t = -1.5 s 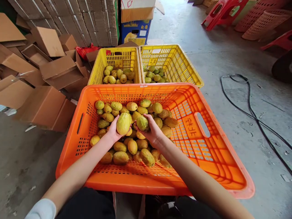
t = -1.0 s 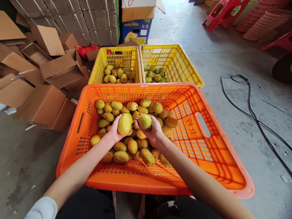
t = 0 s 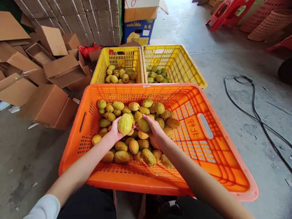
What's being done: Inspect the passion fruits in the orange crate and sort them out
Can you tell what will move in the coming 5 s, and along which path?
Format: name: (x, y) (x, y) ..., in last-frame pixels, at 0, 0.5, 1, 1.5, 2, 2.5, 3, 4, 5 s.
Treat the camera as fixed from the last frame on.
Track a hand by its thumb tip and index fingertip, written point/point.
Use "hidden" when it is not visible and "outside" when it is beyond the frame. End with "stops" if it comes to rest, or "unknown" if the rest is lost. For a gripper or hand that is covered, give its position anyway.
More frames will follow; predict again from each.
large yellow passion fruit: (125, 124) (126, 125) (125, 125) (125, 126) (124, 126) (126, 127) (126, 126) (127, 129) (128, 130)
left hand: (122, 117)/(131, 117) (125, 115)/(131, 119) (124, 117)/(127, 118) (125, 116)/(128, 118) (122, 116)/(127, 118) (126, 116)/(129, 119) (126, 116)/(130, 119) (126, 118)/(131, 119) (129, 119)/(133, 120)
right hand: (141, 115)/(142, 117) (143, 116)/(141, 118) (136, 120)/(139, 119) (144, 116)/(140, 118) (142, 115)/(141, 117) (142, 116)/(141, 118) (144, 116)/(140, 118) (143, 115)/(139, 117) (140, 116)/(139, 117)

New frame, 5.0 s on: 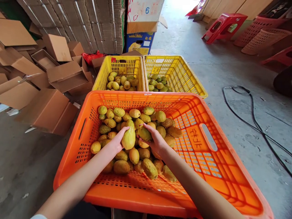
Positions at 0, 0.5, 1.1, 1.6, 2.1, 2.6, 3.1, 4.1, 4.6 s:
left hand: (130, 127)/(134, 128) (126, 123)/(130, 124) (126, 122)/(130, 124) (124, 124)/(132, 125) (128, 124)/(130, 126) (123, 124)/(130, 126) stops

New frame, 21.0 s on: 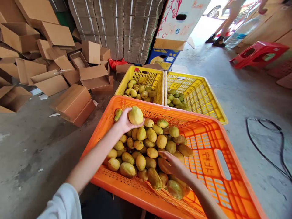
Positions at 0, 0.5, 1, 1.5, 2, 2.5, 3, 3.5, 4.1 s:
large yellow passion fruit: (136, 116) (132, 103) (129, 90) stops
wrinkled yellow passion fruit: (125, 125) (125, 125) (125, 125) (125, 125) (125, 125) (127, 133) (141, 131) (139, 136) (142, 137)
olive-yellow passion fruit: (174, 131) (174, 131) (174, 131) (174, 131) (174, 131) (174, 131) (170, 130) (166, 136) (163, 142)
left hand: (133, 108)/(138, 108) (136, 57)/(146, 54) (124, 129)/(125, 126) (128, 130)/(121, 120) (127, 130)/(121, 121) (126, 141)/(129, 128) (141, 138)/(138, 122) (143, 131)/(141, 129) (145, 132)/(143, 130)
right hand: (160, 156)/(160, 150) (164, 157)/(158, 155) unknown

